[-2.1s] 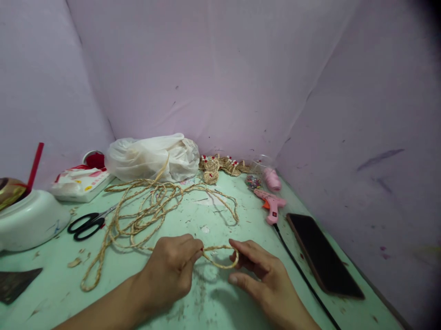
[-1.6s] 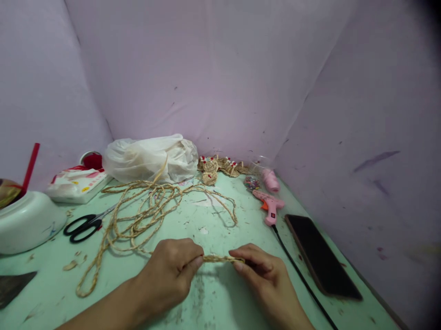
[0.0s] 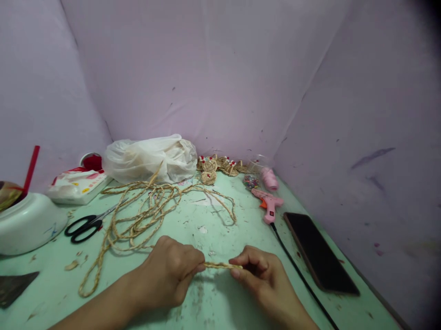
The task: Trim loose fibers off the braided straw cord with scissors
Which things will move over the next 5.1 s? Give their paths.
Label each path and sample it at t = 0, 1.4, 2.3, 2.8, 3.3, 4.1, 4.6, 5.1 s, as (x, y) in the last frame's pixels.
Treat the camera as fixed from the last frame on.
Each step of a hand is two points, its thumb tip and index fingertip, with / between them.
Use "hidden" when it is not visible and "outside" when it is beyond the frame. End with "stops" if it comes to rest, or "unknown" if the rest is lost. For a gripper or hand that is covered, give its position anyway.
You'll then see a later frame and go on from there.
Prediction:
woven straw ornament with red pins: (208, 172) (208, 172) (208, 172) (207, 173) (224, 173) (232, 227) (224, 231) (216, 234)
left hand: (199, 267)/(192, 278) (193, 260)/(185, 272) unknown
right hand: (229, 267)/(231, 271) (230, 270)/(221, 259) (243, 209)/(241, 207) (213, 166)/(213, 166) (230, 178)/(231, 179) (238, 232)/(236, 227) (232, 235)/(230, 228) (226, 238)/(224, 230)

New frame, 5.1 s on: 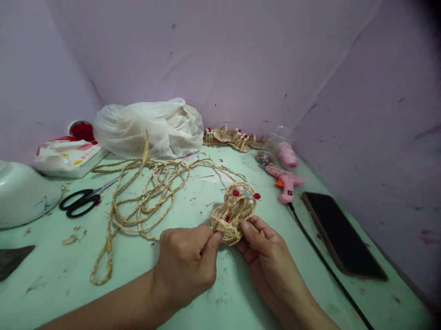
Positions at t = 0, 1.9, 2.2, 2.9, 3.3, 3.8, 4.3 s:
woven straw ornament with red pins: (233, 214) (252, 219) stops
left hand: (217, 236)/(210, 251) (225, 280)/(216, 283) (221, 266)/(221, 263) (213, 252)/(208, 264) (220, 260)/(229, 242) (215, 250)/(223, 250) (208, 248)/(222, 247)
right hand: (242, 218)/(238, 208) (240, 275)/(231, 283) unknown

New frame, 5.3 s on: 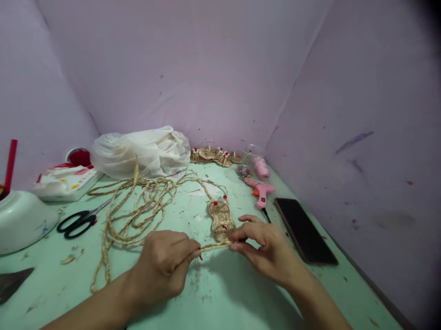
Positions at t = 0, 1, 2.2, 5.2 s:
woven straw ornament with red pins: (221, 221) (214, 232) (214, 229) (210, 234)
left hand: (194, 253)/(200, 256) (203, 248)/(200, 263) (204, 246)/(202, 258) (176, 290)/(185, 289)
right hand: (236, 239)/(235, 244) (224, 232)/(227, 244) (222, 235)/(224, 245) (203, 310)/(191, 286)

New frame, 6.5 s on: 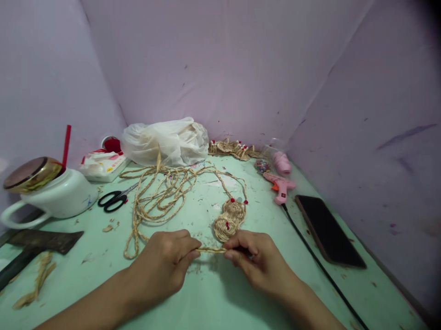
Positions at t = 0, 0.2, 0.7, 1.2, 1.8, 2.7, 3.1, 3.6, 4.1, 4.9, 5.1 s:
braided straw cord: (160, 196) (160, 194) (160, 193) (160, 192) (163, 192) (163, 192) (163, 193) (166, 191) (169, 190) (172, 188) (173, 188)
left hand: (196, 250)/(202, 256) (198, 249)/(203, 258) (199, 246)/(203, 259) (195, 241)/(196, 256) (200, 253)/(206, 264) (196, 253)/(207, 253) (195, 258)/(207, 259) (195, 250)/(200, 255) unknown
right hand: (228, 252)/(224, 256) (231, 252)/(227, 254) (233, 250)/(230, 252) (231, 256)/(226, 237) (216, 261)/(208, 257) (218, 258)/(213, 267) (227, 260)/(221, 267) (247, 241)/(241, 241) (249, 199)/(242, 194) (245, 204)/(240, 203) (247, 204)/(240, 203)

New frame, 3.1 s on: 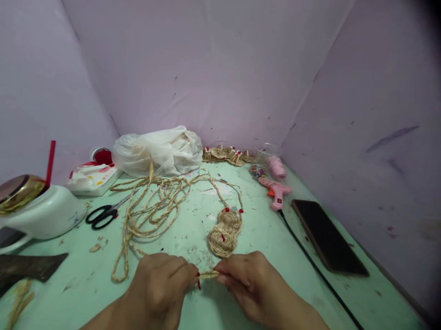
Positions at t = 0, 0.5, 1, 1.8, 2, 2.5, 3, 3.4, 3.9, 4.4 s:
braided straw cord: (153, 207) (156, 205) (159, 203) (164, 201) (164, 201) (166, 201) (163, 203) stops
left hand: (187, 278)/(200, 279) (187, 269)/(193, 274) unknown
right hand: (222, 278)/(215, 287) (241, 256)/(236, 256) (244, 207)/(237, 202) (241, 213)/(235, 212) (242, 213)/(235, 212) (243, 213)/(236, 212) (241, 214)/(236, 212) (231, 221)/(232, 212) (222, 225)/(232, 213) (222, 225)/(233, 213)

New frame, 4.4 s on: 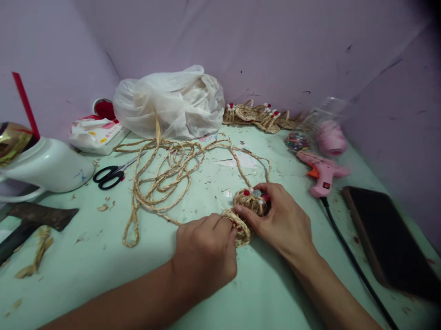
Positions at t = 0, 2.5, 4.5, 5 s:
braided straw cord: (164, 172) (145, 173) (152, 181) (158, 179)
woven straw ornament with red pins: (245, 214) (254, 141) (255, 145) (255, 145)
black-handled scissors: (115, 173) (115, 173) (115, 173) (101, 176)
left hand: (230, 230)/(229, 237) (172, 243)/(175, 251) (90, 183)/(98, 183) unknown
right hand: (239, 206)/(255, 192) (266, 136)/(272, 129) (241, 223)/(239, 226) (264, 215)/(260, 220)

